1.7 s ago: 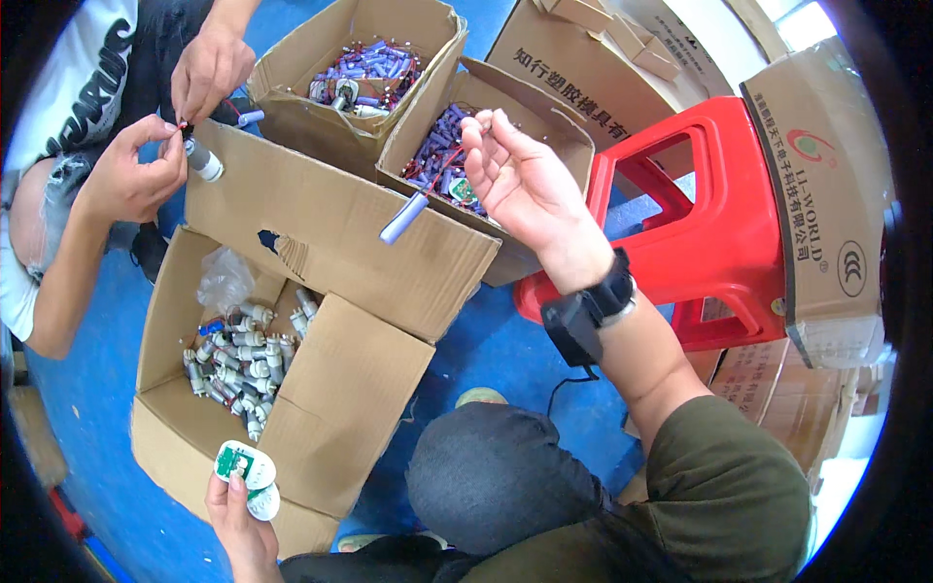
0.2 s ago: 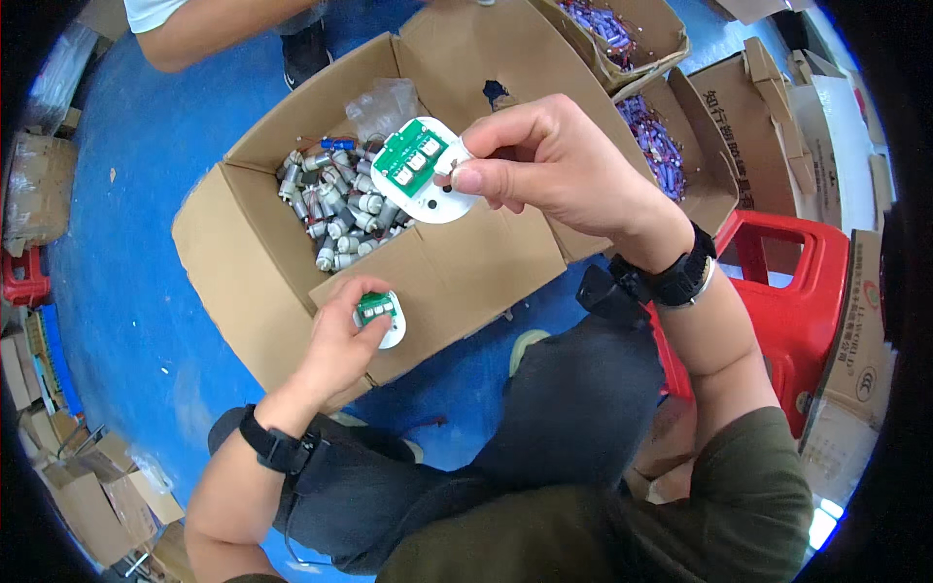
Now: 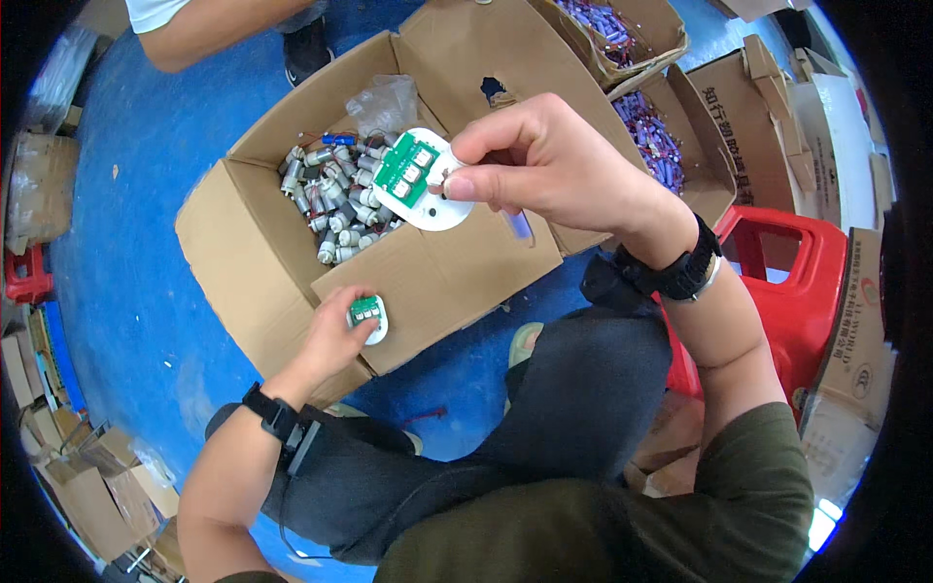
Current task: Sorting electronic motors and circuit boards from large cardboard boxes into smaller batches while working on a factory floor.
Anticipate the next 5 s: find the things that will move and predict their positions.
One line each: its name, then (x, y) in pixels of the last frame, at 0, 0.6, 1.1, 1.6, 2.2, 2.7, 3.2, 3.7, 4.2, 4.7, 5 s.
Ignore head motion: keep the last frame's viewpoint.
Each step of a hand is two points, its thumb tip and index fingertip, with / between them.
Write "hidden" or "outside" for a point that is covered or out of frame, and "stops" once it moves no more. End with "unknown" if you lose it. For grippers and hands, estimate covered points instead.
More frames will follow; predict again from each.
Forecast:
white oval housing with green circuit board: (424, 179) (648, 25) (540, 88) (536, 180) (452, 233) (356, 261) (357, 252) stops
white oval housing with green circuit board: (367, 318) (366, 286) (447, 475) (433, 405) (275, 302) hidden hidden hidden hidden (283, 298) hidden
purple battery with wire leads: (519, 223) (586, 128) hidden hidden hidden hidden hidden hidden hidden hidden hidden
large cardboard box of motors: (372, 201) (382, 193) (410, 222) (399, 228) (390, 212) stops
left hand: (371, 322)/(368, 293) (380, 302)/(360, 276) (454, 484)/(444, 453) (448, 414)/(434, 394) (278, 302)/(254, 288) (326, 254)/(346, 245) (330, 250)/(349, 241) (335, 250)/(352, 240) (342, 247)/(356, 237) (342, 252)/(354, 232) (343, 261)/(347, 227)
right hand: (452, 191)/(453, 196) outside (582, 63)/(563, 70) (582, 198)/(568, 185) (483, 246)/(478, 239) (396, 272)/(388, 258) (396, 264)/(396, 252) stops

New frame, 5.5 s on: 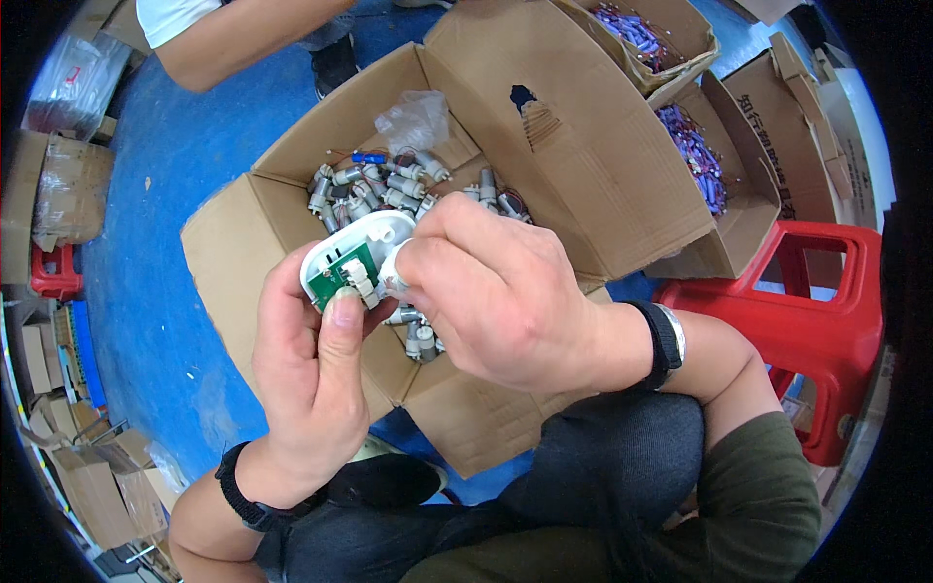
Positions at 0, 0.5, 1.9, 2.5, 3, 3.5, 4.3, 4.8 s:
white oval housing with green circuit board: (356, 262) (357, 258) (384, 278) (381, 323) (378, 337) (355, 321) (343, 285) (375, 264)
left hand: (341, 301)/(335, 243) (344, 279)/(356, 242) (359, 279)/(385, 264) (352, 280)/(422, 275) (358, 275)/(422, 283) (310, 268)/(366, 264) (334, 250)/(356, 255) (365, 227)/(388, 243)
right hand: (421, 290)/(427, 274) (406, 292)/(416, 274) (423, 305)/(431, 294) (436, 355)/(447, 341) (436, 352)/(448, 335) (539, 299)/(539, 261) (642, 300)/(647, 295) (756, 103)/(751, 101)

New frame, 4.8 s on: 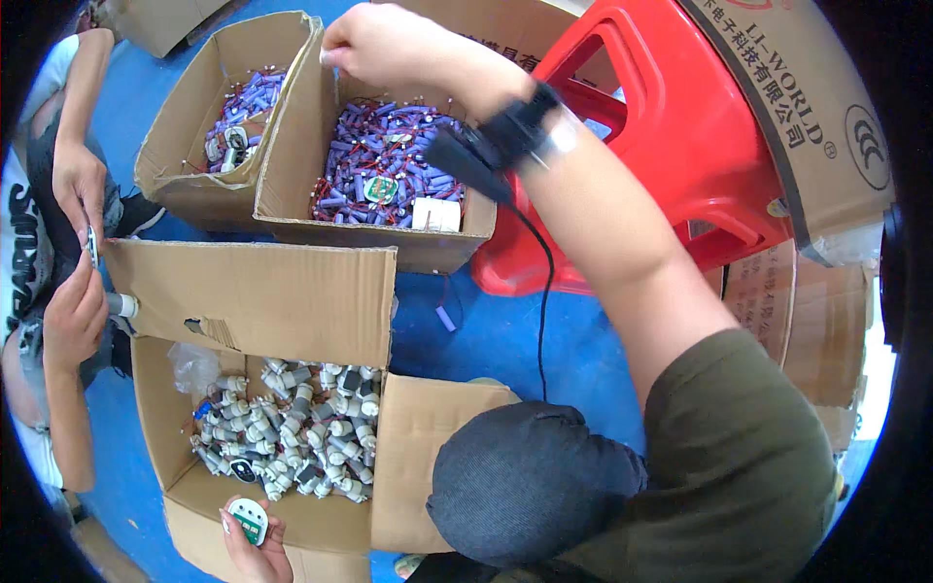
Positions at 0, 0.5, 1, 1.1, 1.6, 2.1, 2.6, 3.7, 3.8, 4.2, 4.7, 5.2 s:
white oval housing with green circuit board: (246, 522) (258, 542) (254, 523) (252, 521) (258, 527) (258, 526) (260, 535) (275, 542) (273, 545) (271, 545) (245, 524) (234, 518)
purple battery with wire leads: hidden hidden hidden hidden (360, 143) (311, 308) (286, 306) hidden hidden hidden hidden hidden
left hand: (219, 513)/(241, 502) (229, 536)/(247, 525) (231, 514)/(247, 507) (226, 512)/(244, 510) (230, 517)/(249, 515) (234, 517)/(253, 513) (234, 526)/(252, 521) (269, 527)/(261, 516) (271, 527)/(263, 519) (249, 525)/(254, 515) (222, 527)/(221, 501) (231, 529)/(211, 502)
right hand: (336, 64)/(340, 62) (374, 155)/(374, 137) (361, 113)/(369, 117) (381, 122)/(389, 120) (353, 95)/(360, 99) (243, 130)/(238, 153) (230, 215)/(239, 229) (267, 505)/(272, 495) (271, 511)/(276, 502) (265, 514)/(253, 510) (259, 512)/(247, 510) (266, 510)/(256, 509)

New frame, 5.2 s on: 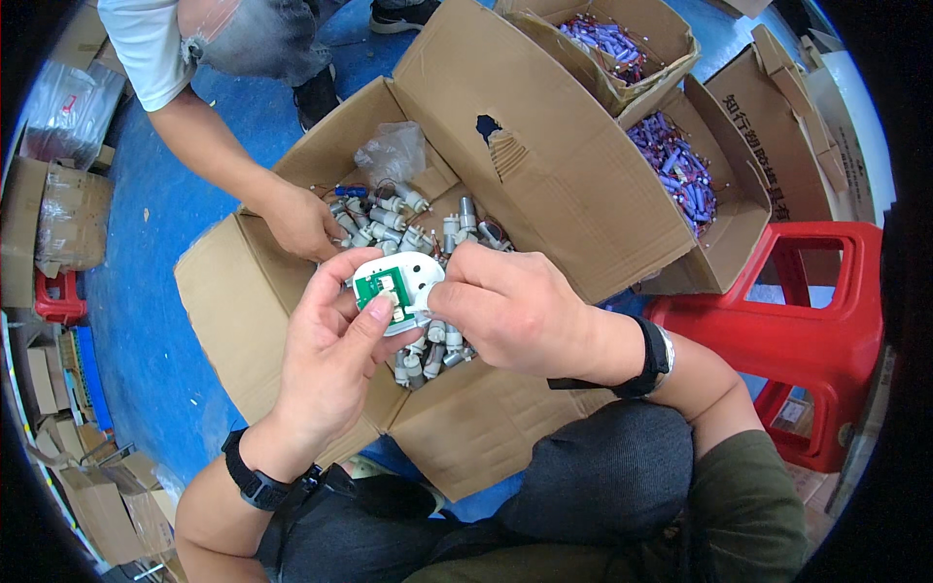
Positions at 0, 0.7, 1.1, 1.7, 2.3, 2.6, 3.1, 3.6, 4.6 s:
left hand: (384, 297)/(379, 254) (389, 307)/(374, 254) (388, 318)/(369, 271) (382, 308)/(374, 276) (388, 320)/(372, 277) (382, 316)/(364, 282) (382, 313)/(375, 280) (388, 316)/(394, 281) (361, 291)/(383, 276)
right hand: (450, 314)/(448, 305) (445, 321)/(447, 305) (437, 316)/(439, 299) (445, 314)/(445, 292) (441, 322)/(441, 299) (432, 322)/(439, 301) (437, 321)/(446, 306) (433, 329)/(439, 309) (430, 315)/(438, 299)

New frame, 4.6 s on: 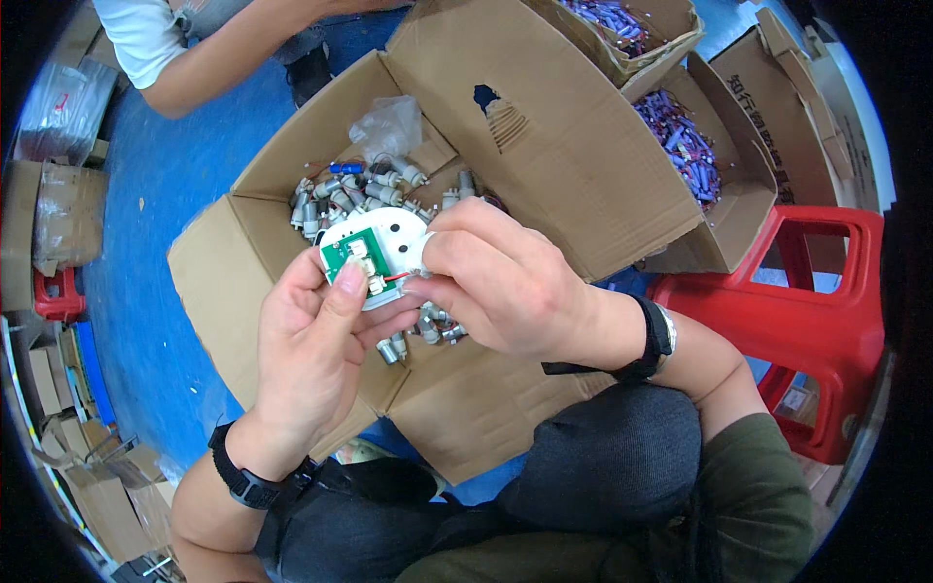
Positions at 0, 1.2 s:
white oval housing with green circuit board: (373, 257) (266, 230)
left hand: (351, 263)/(374, 248) (226, 242)/(258, 213)
right hand: (425, 289)/(434, 270) (407, 295)/(398, 278)

